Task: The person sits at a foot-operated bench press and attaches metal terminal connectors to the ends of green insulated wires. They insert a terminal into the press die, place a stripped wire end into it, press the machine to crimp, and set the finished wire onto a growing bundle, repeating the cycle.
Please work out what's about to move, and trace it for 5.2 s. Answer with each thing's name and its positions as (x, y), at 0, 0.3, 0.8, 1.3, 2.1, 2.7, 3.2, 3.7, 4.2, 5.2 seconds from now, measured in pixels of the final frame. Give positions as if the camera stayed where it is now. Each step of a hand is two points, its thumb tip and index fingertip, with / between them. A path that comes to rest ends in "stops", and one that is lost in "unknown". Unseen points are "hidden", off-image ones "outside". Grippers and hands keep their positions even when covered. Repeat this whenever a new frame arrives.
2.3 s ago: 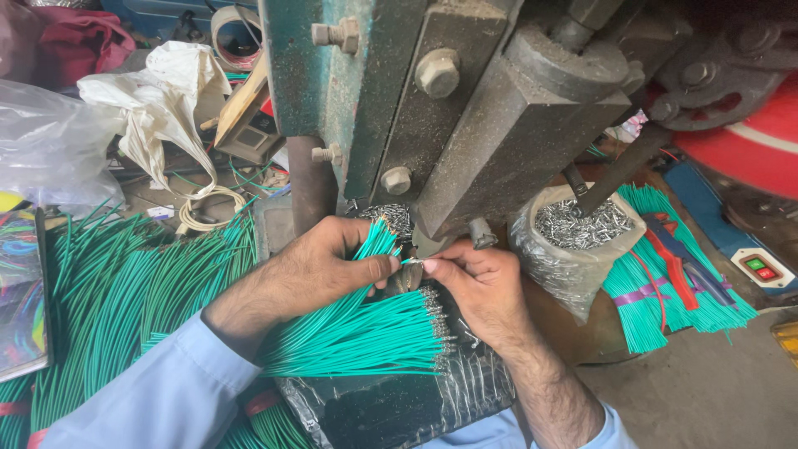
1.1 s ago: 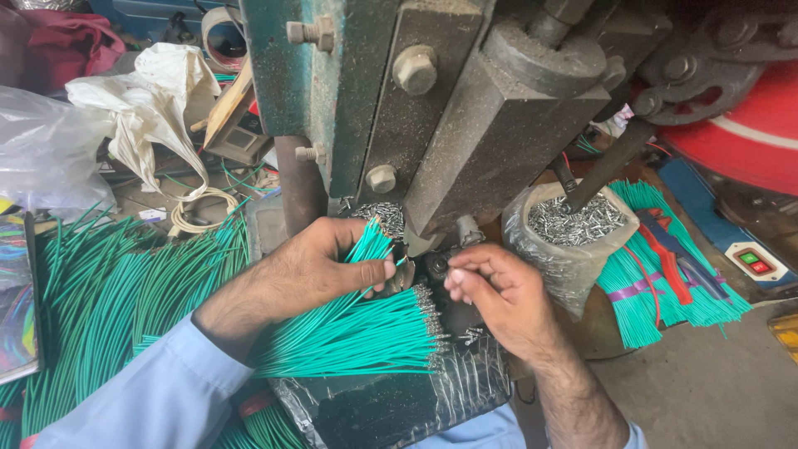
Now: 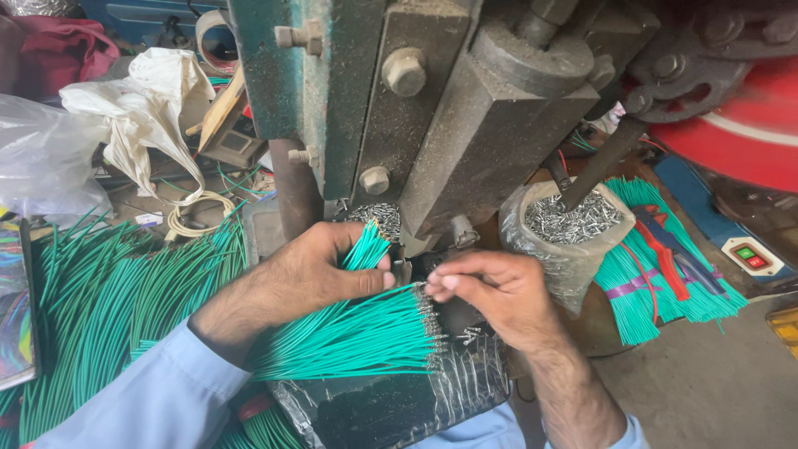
left hand: (392, 284)/(382, 282) (388, 274)/(391, 276) (389, 269)/(386, 276) (388, 266)/(380, 277) (389, 276)/(385, 282) (389, 269)/(383, 279) (384, 270)/(384, 272) (388, 275)/(389, 276) (389, 266)/(385, 276) (391, 273)/(389, 281)
right hand: (448, 279)/(438, 271) (470, 298)/(472, 292) (429, 261)/(423, 258) (421, 267)/(415, 261) (473, 298)/(466, 286) (422, 263)/(418, 257) (424, 271)/(415, 262) (460, 292)/(453, 288) (422, 261)/(415, 256) (471, 337)/(468, 325)

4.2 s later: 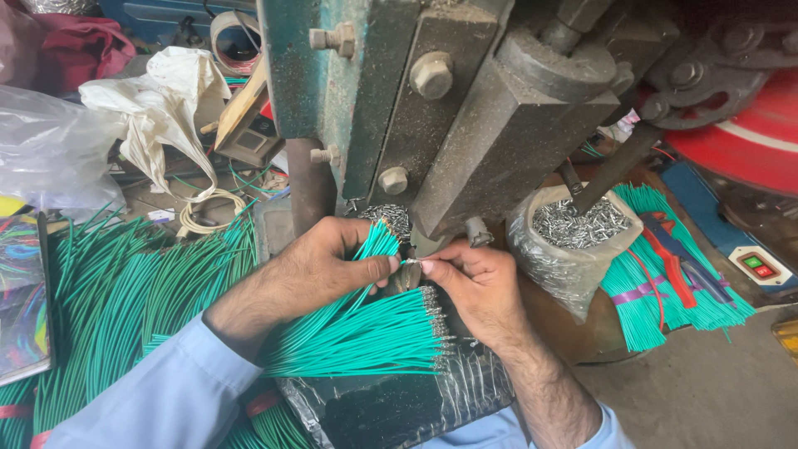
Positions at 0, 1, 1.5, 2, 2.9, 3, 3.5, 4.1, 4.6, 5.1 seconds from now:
bunch of green wires with stripped ends: (332, 312) (333, 312) (333, 314) (330, 313) (329, 311) (330, 311) (330, 310) (329, 311) (323, 325) (334, 328)
left hand: (396, 267)/(392, 277) (399, 274)/(396, 282) (399, 272)/(404, 278) (395, 271)/(395, 276) (398, 266)/(391, 276) (397, 265)/(389, 278) (396, 267)/(389, 279) (395, 265)/(388, 278) (387, 296)/(383, 285) (385, 307)/(380, 287)
right hand: (429, 264)/(422, 258) (477, 340)/(473, 328) (455, 269)/(449, 262) (425, 267)/(420, 263) (461, 295)/(457, 290) (462, 288)/(457, 283) (457, 274)/(452, 266) (426, 264)/(423, 266) (517, 242)/(515, 231) (586, 220)/(584, 211)

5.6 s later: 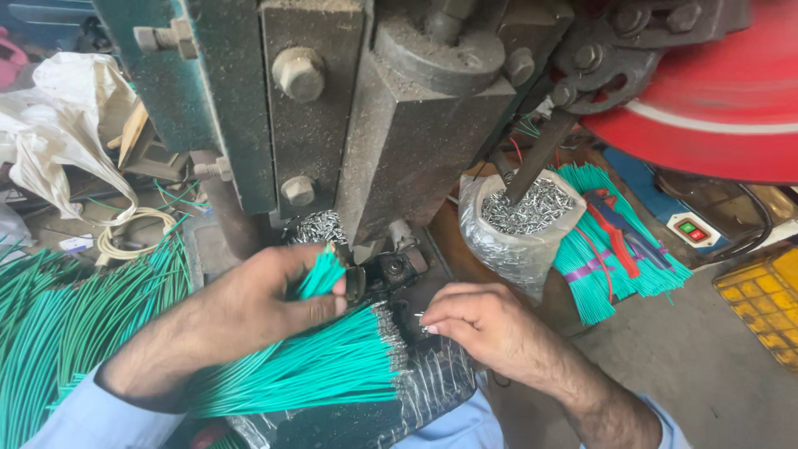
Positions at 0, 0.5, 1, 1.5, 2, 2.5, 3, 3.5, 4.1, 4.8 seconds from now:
bunch of green wires with stripped ends: (274, 350) (276, 330) (283, 324) (283, 325) (279, 322) (279, 325) (283, 335) (281, 326) stops
left hand: (343, 311)/(335, 305) (326, 297)/(350, 286) (336, 292)/(334, 298) (346, 291)/(346, 293) (340, 276)/(338, 285) (334, 281)/(335, 285) (345, 302)/(346, 297) (341, 283)/(338, 289) (344, 276)/(346, 282) (347, 272)/(343, 288)
right hand: (440, 328)/(435, 321) (445, 301)/(434, 293) (431, 307)/(432, 301) (408, 262)/(399, 255) (382, 263)/(375, 259) (386, 264)/(380, 265) (430, 284)/(423, 277) (419, 263)/(413, 258) (383, 266)/(377, 263) (427, 313)/(417, 300)

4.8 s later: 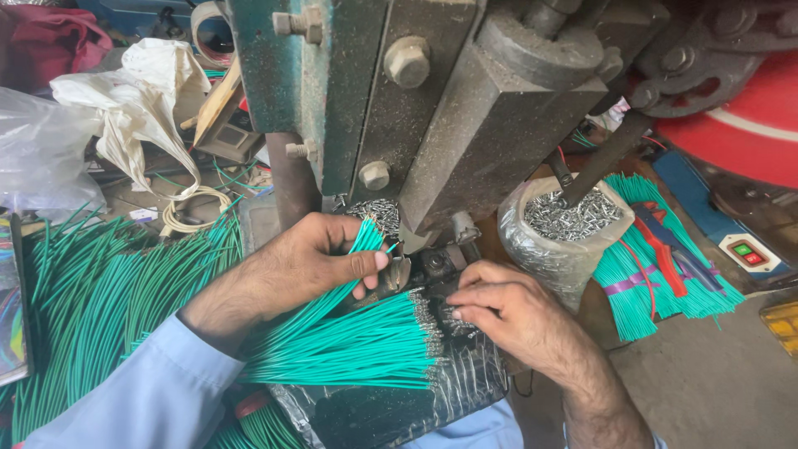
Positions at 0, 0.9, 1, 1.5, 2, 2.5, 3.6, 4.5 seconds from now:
left hand: (387, 264)/(381, 279) (386, 264)/(386, 276) (384, 268)/(384, 276) (389, 281)/(380, 277) (388, 276)/(380, 277) (386, 261)/(384, 268) stops
right hand: (459, 312)/(451, 299) (419, 258)/(413, 255) (419, 260)/(413, 257) (435, 280)/(426, 268) (463, 277)/(451, 268) (421, 259)/(416, 254) (444, 261)/(437, 254) (451, 296)/(443, 285)

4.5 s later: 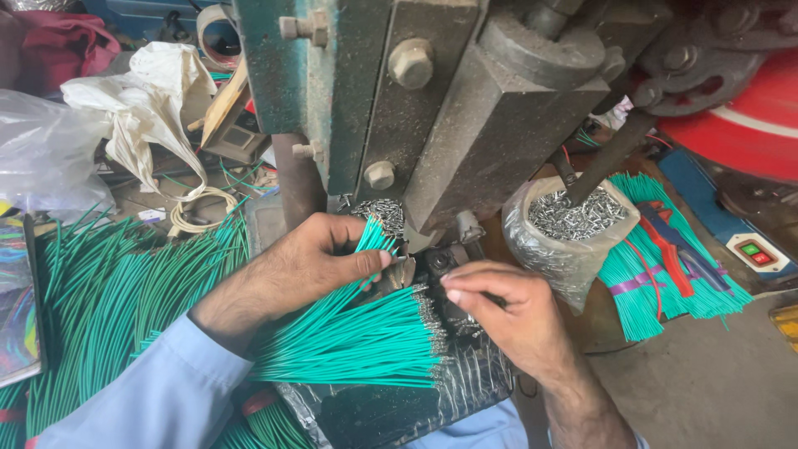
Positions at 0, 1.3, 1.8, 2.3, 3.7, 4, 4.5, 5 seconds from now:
right hand: (455, 296)/(446, 284) (421, 260)/(418, 258) (475, 317)/(472, 297) (455, 262)/(448, 254) (451, 262)/(439, 254) (430, 258)/(423, 253) (419, 262)/(416, 258) (463, 305)/(460, 298)

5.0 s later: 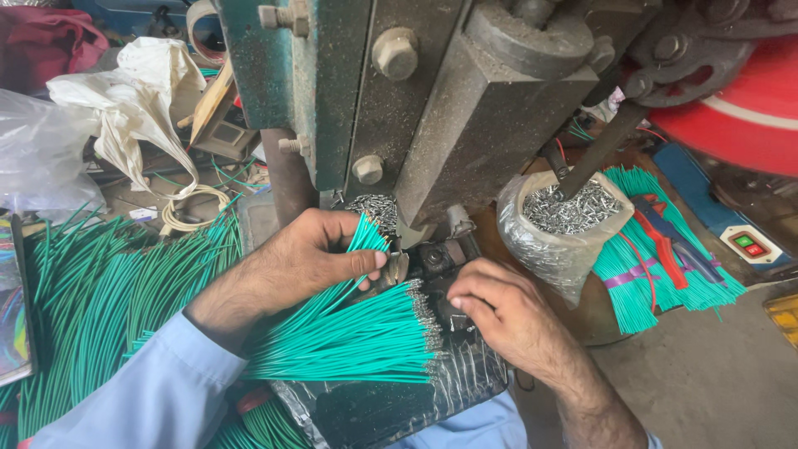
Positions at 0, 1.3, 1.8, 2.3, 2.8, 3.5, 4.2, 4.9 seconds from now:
right hand: (459, 301)/(456, 294) (463, 304)/(458, 295) (454, 253)/(448, 247) (415, 257)/(409, 252) (440, 277)/(431, 268) (430, 258)/(426, 246) (425, 272)/(415, 258) (435, 259)/(427, 247)

